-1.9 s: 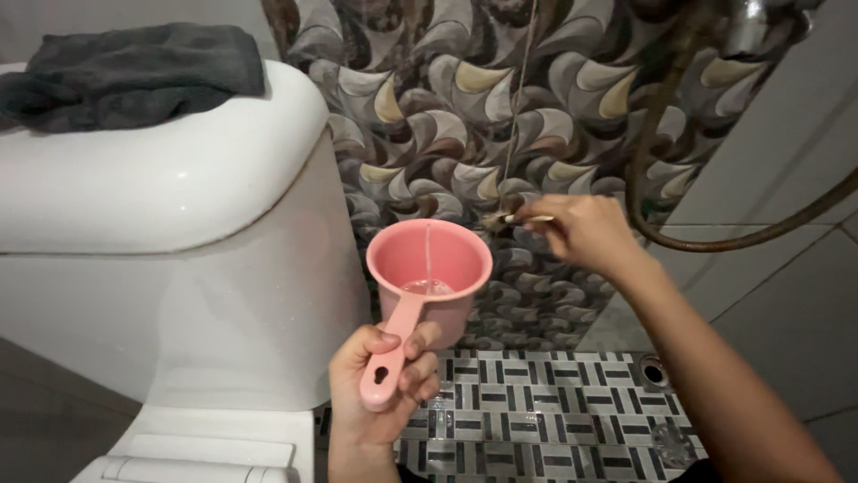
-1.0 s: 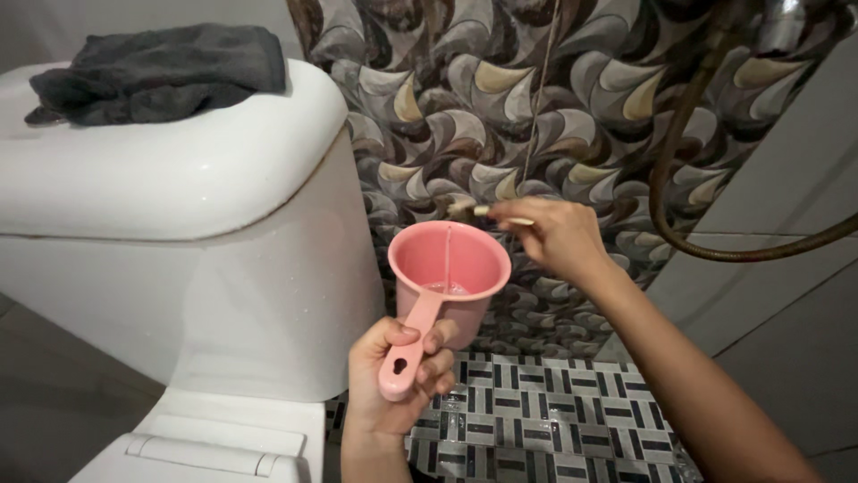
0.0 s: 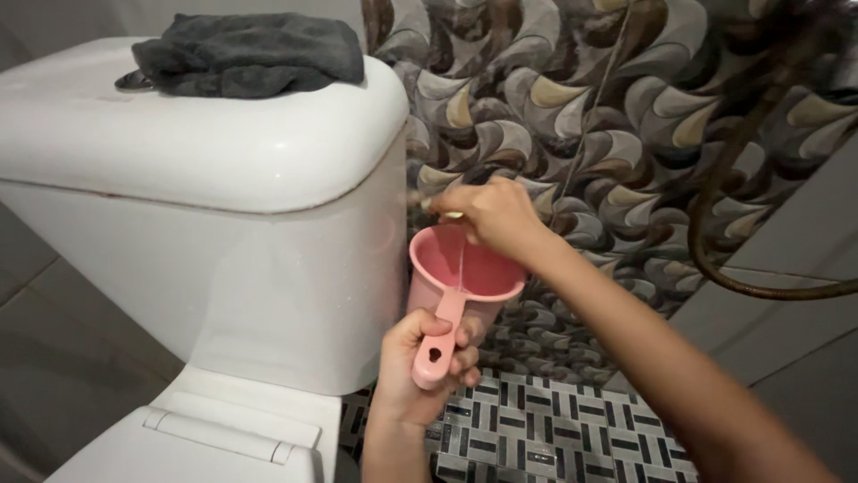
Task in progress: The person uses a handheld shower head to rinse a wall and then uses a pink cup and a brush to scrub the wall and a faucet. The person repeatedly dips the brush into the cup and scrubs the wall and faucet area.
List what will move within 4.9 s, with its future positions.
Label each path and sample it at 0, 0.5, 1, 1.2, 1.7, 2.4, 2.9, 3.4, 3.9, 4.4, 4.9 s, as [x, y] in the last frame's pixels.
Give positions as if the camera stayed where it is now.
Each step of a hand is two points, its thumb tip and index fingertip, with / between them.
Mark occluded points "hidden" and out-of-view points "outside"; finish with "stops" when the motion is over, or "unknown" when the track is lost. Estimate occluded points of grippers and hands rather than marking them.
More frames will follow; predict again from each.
pink plastic dipper cup: [461, 283] [464, 281] [510, 284] [530, 281] [572, 287] [570, 289] [546, 279] [536, 278] [556, 286] stops
cream-handled paintbrush: [446, 212] [454, 167] [543, 192] [601, 218] [702, 205] [738, 180] [705, 190] [674, 211] [647, 239] [653, 257] [648, 249]
clear toothbrush with white bristles: [461, 263] [463, 258] [514, 260] [539, 257] [573, 256] [573, 259] [549, 250] [539, 254] [561, 262] stops
left hand: [439, 322]/[456, 334] [445, 324]/[461, 334] [473, 331]/[491, 340] [485, 341]/[509, 336] [512, 351]/[540, 343] [514, 350]/[543, 344] [491, 343]/[519, 333] [482, 345]/[510, 335] [499, 348]/[527, 340] stops
right hand: [457, 220]/[436, 208] [477, 189]/[456, 168] [566, 199]/[552, 192] [608, 219]/[599, 226] [727, 205]/[713, 198] [743, 203]/[740, 186] [722, 207]/[713, 190] [695, 239]/[677, 215] [680, 258]/[654, 240] [679, 268]/[655, 250] [683, 279]/[653, 256]

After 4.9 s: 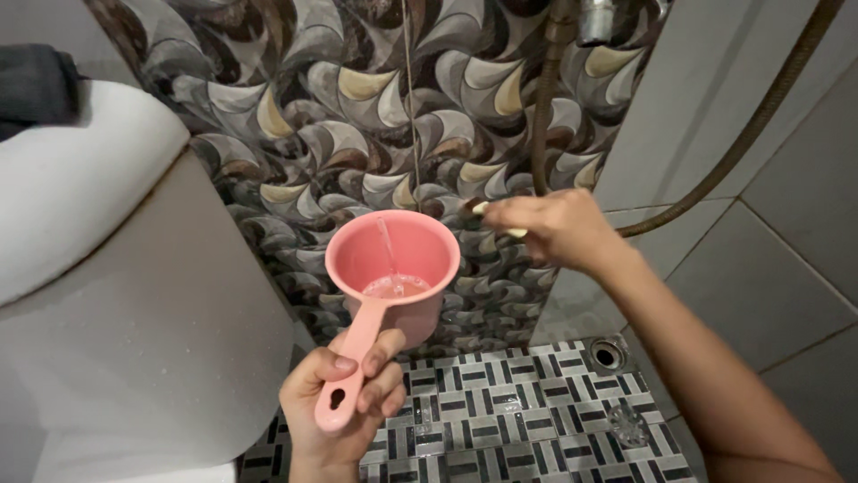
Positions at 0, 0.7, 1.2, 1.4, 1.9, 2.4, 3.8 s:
pink plastic dipper cup: [391, 280] [393, 279] [416, 278] [421, 279] [443, 281] [452, 285] [459, 282]
cream-handled paintbrush: [489, 213] [492, 208] [513, 220] [546, 196] [614, 194] [593, 214] [603, 177]
clear toothbrush with white bristles: [390, 255] [392, 254] [416, 253] [423, 253] [447, 259] [456, 263] [457, 259]
left hand: [343, 360]/[378, 340] [343, 361]/[377, 342] [367, 352]/[396, 340] [371, 352]/[405, 337] [391, 346]/[417, 340] [398, 349]/[427, 340] [429, 363]/[482, 329]
right hand: [526, 232]/[493, 219] [524, 231]/[493, 216] [535, 228]/[518, 216] [564, 211]/[543, 202] [640, 192]/[616, 193] [607, 216]/[578, 205] [642, 173]/[616, 161]

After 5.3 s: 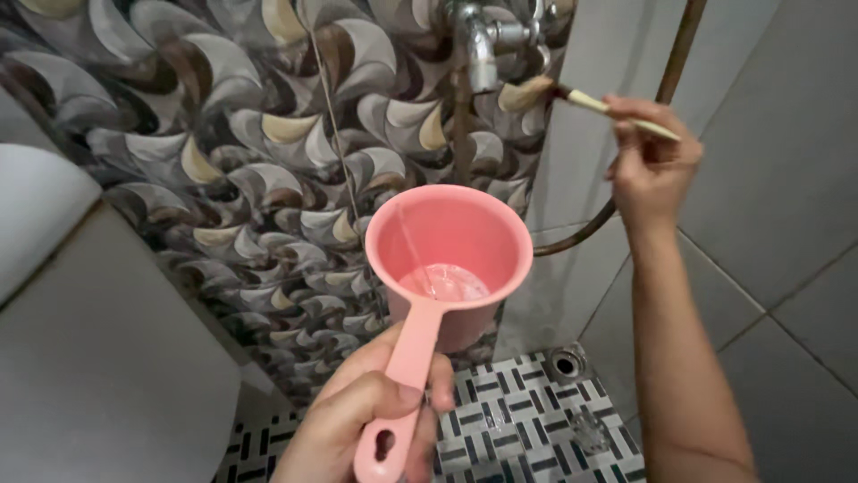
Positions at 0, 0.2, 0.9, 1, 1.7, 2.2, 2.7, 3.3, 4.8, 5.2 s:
pink plastic dipper cup: [444, 275] [434, 272] [428, 265] [426, 266] [401, 273] [393, 279] [410, 285] [378, 252] [445, 253] [460, 262]
cream-handled paintbrush: [597, 106] [567, 136] [580, 113] [592, 89] [517, 96] [578, 107] [438, 258] outside hidden outside
clear toothbrush with white bristles: [414, 252] [423, 244] [417, 239] [413, 237] [385, 247] [379, 254] [395, 259] [365, 222] [436, 217] [452, 225]
left hand: [400, 394]/[440, 356] [388, 396]/[428, 319] [395, 399]/[423, 313] [395, 399]/[421, 310] [371, 405]/[409, 325] [365, 403]/[409, 328] [375, 415]/[416, 327] [337, 373]/[385, 321] [399, 330]/[418, 335] [412, 341]/[433, 340]
right hand: [608, 125]/[596, 118] [604, 134]/[587, 127] [611, 120]/[598, 117] [604, 115]/[592, 110] [525, 116]/[517, 106] [603, 99]/[593, 100] [438, 251]/[443, 257] outside outside outside

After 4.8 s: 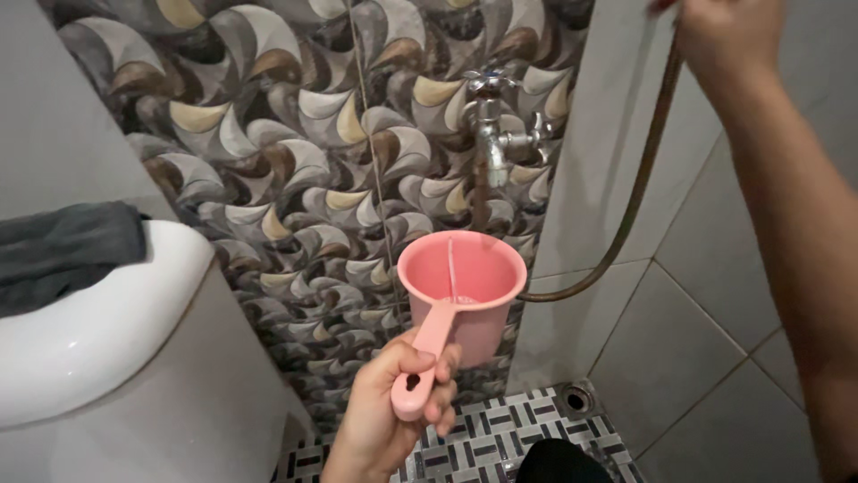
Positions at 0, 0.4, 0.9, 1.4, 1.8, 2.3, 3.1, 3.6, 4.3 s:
pink plastic dipper cup: [459, 298] [469, 304] [455, 310] [427, 328] [422, 345] [452, 380] [464, 345] [498, 288] [472, 282]
cream-handled paintbrush: hidden [621, 43] [527, 116] [440, 183] [440, 249] [485, 383] [495, 325] [533, 263] [504, 254]
clear toothbrush with white bristles: [452, 271] [463, 277] [450, 284] [420, 301] [413, 317] [456, 367] [512, 196] outside outside
left hand: [423, 356]/[437, 360] [433, 364]/[449, 364] [419, 370]/[434, 373] [403, 396]/[418, 397] [403, 436]/[426, 390] outside/[441, 423] [403, 456]/[445, 385] [435, 396]/[482, 325] [413, 398]/[457, 319]
right hand: outside/[655, 8] [647, 40]/[636, 45] [597, 32]/[587, 50] [426, 207]/[420, 195] [432, 261]/[432, 255] [475, 374]/[453, 372] [566, 205]/[547, 198] [588, 28]/[585, 37] [601, 4]/[595, 9]

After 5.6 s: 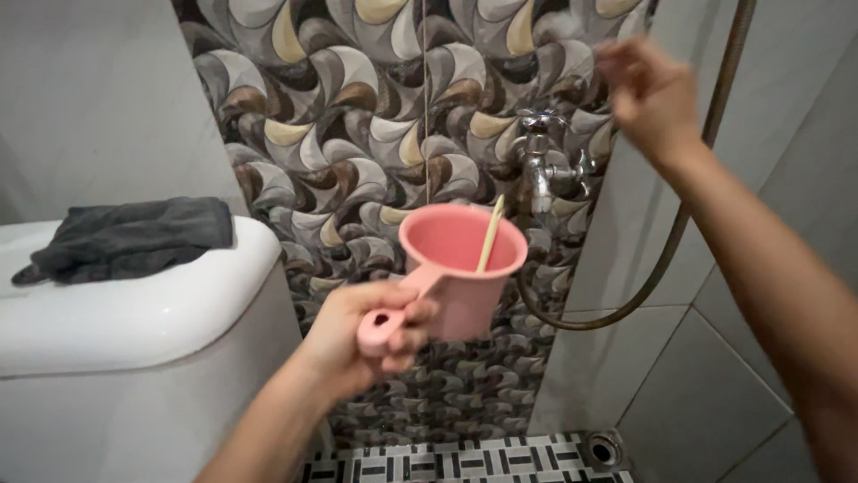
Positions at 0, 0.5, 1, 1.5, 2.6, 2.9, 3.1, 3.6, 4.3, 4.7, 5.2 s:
pink plastic dipper cup: [457, 271] [462, 272] [459, 273] [462, 270] [449, 270] [442, 267] [418, 246] [403, 236] [400, 238] stops
cream-handled paintbrush: [489, 239] [489, 237] [481, 238] [484, 235] [470, 234] [462, 230] [452, 215] [421, 203] [419, 209] stops
clear toothbrush with white bristles: [583, 38] [545, 96] [568, 26] hidden [473, 69] [510, 25] [484, 41] [475, 37] [462, 32] [473, 52] [471, 52]
left hand: [404, 289]/[417, 294] [402, 291]/[412, 300] [400, 293]/[407, 304] [396, 293]/[407, 302] [384, 293]/[391, 309] [377, 291]/[395, 295] [340, 236]/[378, 240] [318, 239]/[363, 241] [316, 246]/[361, 250] [312, 245]/[350, 249] [311, 247]/[357, 247]
right hand: [620, 68]/[608, 61] [602, 103]/[591, 104] [614, 56]/[608, 66] unknown

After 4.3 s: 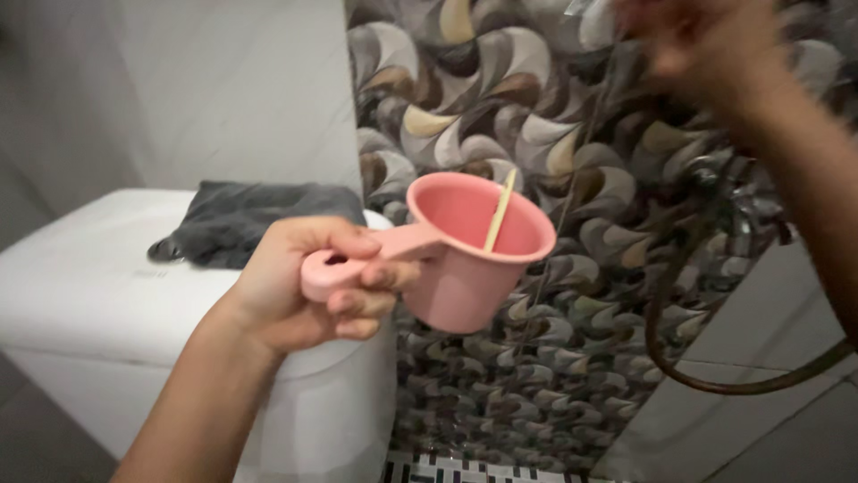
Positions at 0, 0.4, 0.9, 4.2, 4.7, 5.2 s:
pink plastic dipper cup: [469, 250] [462, 255] [462, 255] [451, 256] [450, 259] [460, 263]
cream-handled paintbrush: [500, 215] [489, 214] [492, 214] [465, 207] [466, 211] [476, 216]
clear toothbrush with white bristles: [594, 5] [605, 30] [602, 28] [378, 95] [424, 120] [466, 143]
left hand: [362, 241]/[418, 256] [356, 240]/[403, 253] [355, 241]/[412, 251] [347, 234]/[384, 247] [346, 236]/[385, 250] [354, 236]/[392, 252]
right hand: [636, 25]/[629, 28] [618, 42]/[608, 45] [610, 31]/[602, 34] [419, 123]/[410, 114] [474, 112]/[486, 108] [504, 145]/[497, 140]

